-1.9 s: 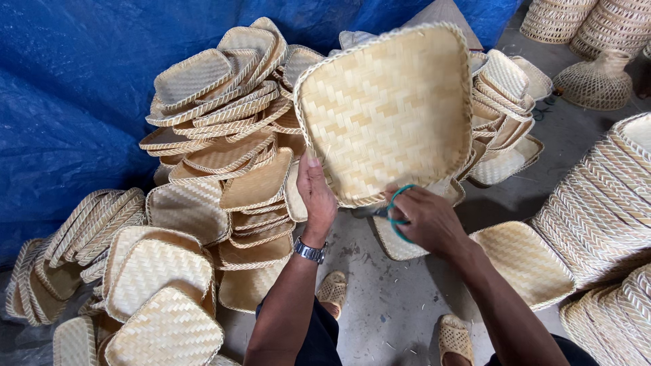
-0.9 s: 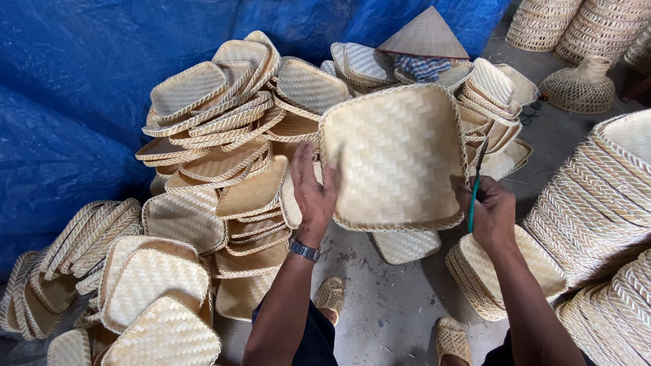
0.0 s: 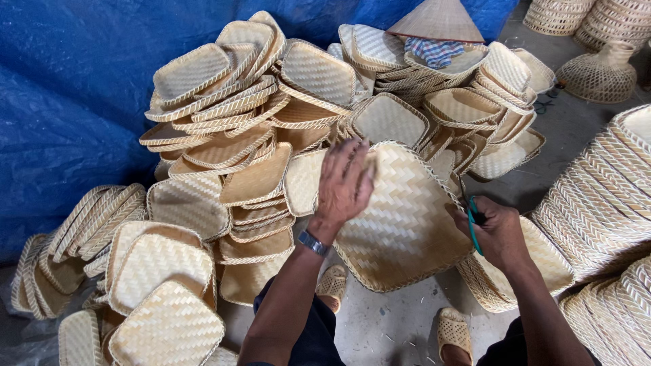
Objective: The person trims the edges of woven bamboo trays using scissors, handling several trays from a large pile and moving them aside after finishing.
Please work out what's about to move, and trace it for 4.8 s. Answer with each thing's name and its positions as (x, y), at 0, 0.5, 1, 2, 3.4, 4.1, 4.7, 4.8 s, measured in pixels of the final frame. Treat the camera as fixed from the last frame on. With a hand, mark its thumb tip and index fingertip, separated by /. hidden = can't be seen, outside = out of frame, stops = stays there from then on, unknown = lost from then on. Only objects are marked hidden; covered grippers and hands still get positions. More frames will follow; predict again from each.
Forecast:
green-handled scissors: (471, 211) (514, 197) (503, 200) (412, 198) (402, 177) (402, 206) (391, 206) (391, 207)
square woven bamboo tray: (399, 216) (420, 172) (409, 166) (381, 147) (363, 157) (366, 140) (361, 163) (361, 164)
left hand: (374, 175)/(373, 143) (410, 210)/(411, 195) (347, 163)/(353, 154) (339, 156)/(342, 144) (342, 158)/(347, 150) (332, 158)/(337, 152) stops
right hand: (453, 215)/(459, 219) (499, 189)/(486, 194) (481, 200)/(489, 203) (398, 211)/(403, 181) (376, 191)/(383, 177) (390, 224)/(417, 214) (380, 222)/(405, 209) (380, 223)/(406, 210)

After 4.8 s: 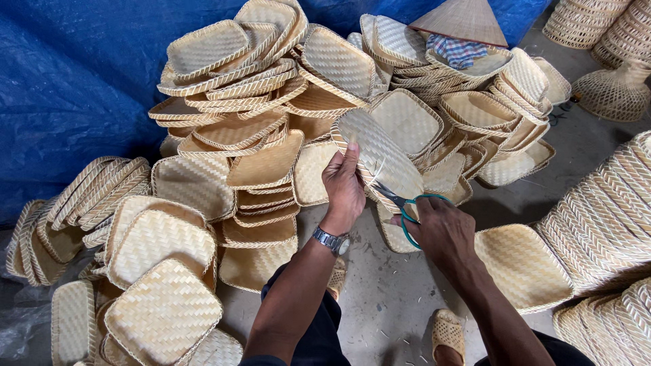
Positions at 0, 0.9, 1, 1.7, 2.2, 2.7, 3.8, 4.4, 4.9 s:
green-handled scissors: (405, 204) (403, 201) (403, 201) (402, 201) (408, 199) (410, 203) (400, 203) (501, 201) (508, 186)
square woven bamboo tray: (378, 158) (380, 161) (380, 160) (384, 164) (375, 165) (379, 161) (380, 147) (385, 121) (391, 125)
left hand: (351, 145)/(357, 147) (353, 144)/(358, 157) (354, 145)/(358, 156) (356, 145)/(360, 154) (362, 143)/(365, 151) (358, 146)/(363, 148) (351, 149)/(355, 160) (306, 134)/(312, 121) (300, 135)/(316, 120)
right hand: (393, 220)/(420, 210) (390, 217)/(419, 208) (390, 217)/(420, 208) (391, 218)/(418, 211) (402, 212)/(426, 201) (403, 217)/(423, 205) (387, 217)/(419, 216) (480, 196)/(484, 201) (489, 179)/(482, 180)

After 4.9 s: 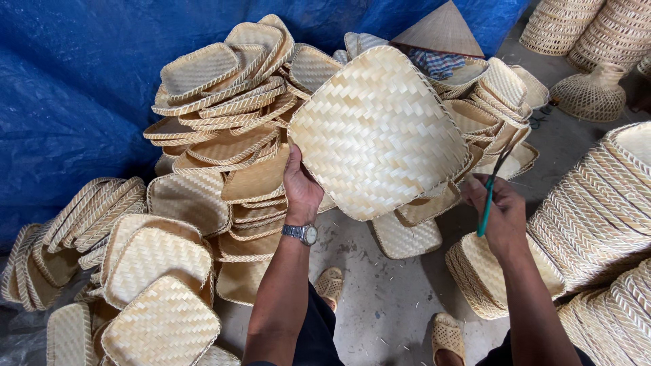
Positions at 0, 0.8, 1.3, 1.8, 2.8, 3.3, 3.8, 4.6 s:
green-handled scissors: (490, 185) (495, 189) (487, 208) (560, 245) (539, 295) (533, 293) (552, 305) (513, 282)
square woven bamboo tray: (378, 133) (388, 147) (411, 166) (501, 203) (512, 258) (506, 258) (509, 263) (509, 263)
square woven bamboo tray: (428, 201) (428, 201) (428, 201) (428, 201) (428, 201) (428, 201) (428, 201) (455, 169)
left hand: (291, 146)/(306, 131) (320, 146)/(323, 143) (424, 232)/(437, 224) (416, 224)/(424, 202) (403, 265)/(412, 244) (385, 267)/(393, 253) (407, 229)/(401, 220) (394, 255)/(400, 242)
right hand: (471, 179)/(466, 180) (480, 185)/(474, 192) (471, 202)/(473, 214) (552, 241)/(553, 256) (529, 289)/(527, 302) (523, 288)/(523, 304) (542, 292)/(545, 309) (504, 279)/(514, 281)

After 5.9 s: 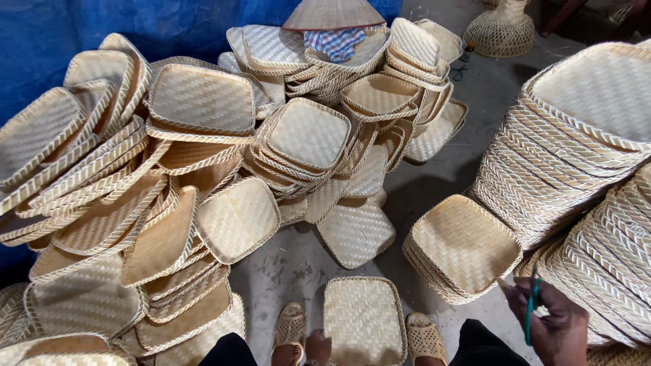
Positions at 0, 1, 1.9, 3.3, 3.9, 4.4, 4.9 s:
green-handled scissors: (532, 297) (416, 208) (411, 238) (416, 226) (411, 248) (415, 244) (435, 220)
square woven bamboo tray: (364, 321) (311, 178) (325, 275) (295, 219) (319, 299) (328, 317) (331, 262)
left hand: (331, 331)/(320, 323) (240, 224)/(246, 208) (259, 237)/(253, 208) (218, 220)/(183, 199) (294, 248)/(280, 216) (279, 241)/(282, 231) (218, 221)/(209, 194)
right hand: (511, 296)/(520, 282) (394, 215)/(395, 216) (397, 241)/(404, 238) (392, 235)/(393, 228) (393, 254)/(398, 245) (396, 255)/(396, 242) (415, 231)/(415, 223)

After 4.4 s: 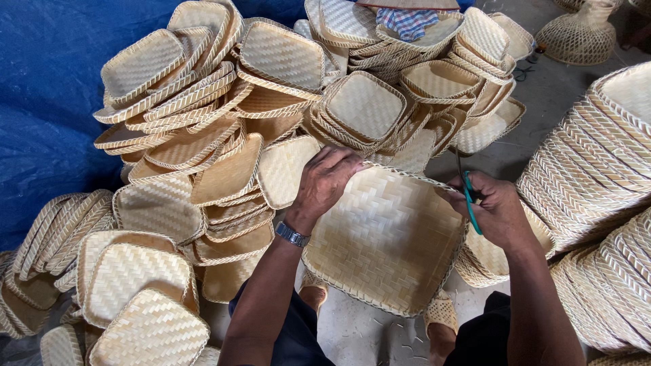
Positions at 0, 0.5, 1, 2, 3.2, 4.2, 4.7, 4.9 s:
green-handled scissors: (467, 190) (487, 175) (483, 182) (442, 209) (483, 186) (498, 182) (490, 178) (501, 177)
square woven bamboo tray: (384, 237) (387, 203) (385, 211) (361, 213) (368, 182) (393, 188) (404, 150) (412, 152)
left hand: (358, 167)/(363, 159) (310, 146)/(304, 126) (334, 160)/(338, 146) (346, 175)/(355, 158) (311, 151)/(308, 131) (321, 153)/(324, 142) (322, 157)/(319, 142) (329, 158)/(323, 141)
right hand: (449, 197)/(450, 188) (468, 182)/(468, 176) (462, 189)/(465, 183) (426, 219)/(449, 231) (462, 185)/(461, 189) (473, 176)/(469, 180) (463, 175)/(461, 178) (475, 172)/(477, 175)

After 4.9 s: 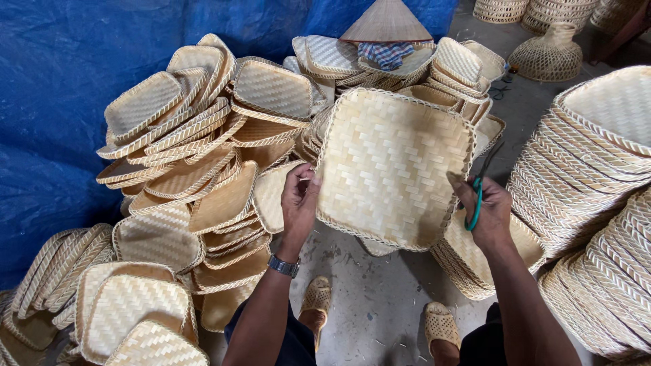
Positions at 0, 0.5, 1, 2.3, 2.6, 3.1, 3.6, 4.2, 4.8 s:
green-handled scissors: (478, 187) (473, 190) (481, 185) (491, 186) (511, 184) (515, 194) (408, 208) (399, 211) (464, 193)
square woven bamboo tray: (394, 169) (387, 191) (392, 186) (402, 187) (421, 197) (433, 213) (372, 203) (377, 205) (375, 165)
left hand: (316, 179)/(310, 163) (316, 178)/(315, 162) (311, 177)/(316, 168) (332, 188)/(325, 171) (320, 198)/(336, 171) (357, 223)/(358, 199) (357, 211)/(353, 197) (360, 215)/(355, 199) (297, 177)/(303, 165)
right hand: (454, 183)/(456, 186) (448, 186)/(451, 192) (457, 184)/(458, 186) (466, 181)/(468, 186) (485, 184)/(483, 184) (504, 178)/(496, 192) (404, 218)/(424, 209) (403, 219)/(415, 219) (446, 191)/(442, 189)

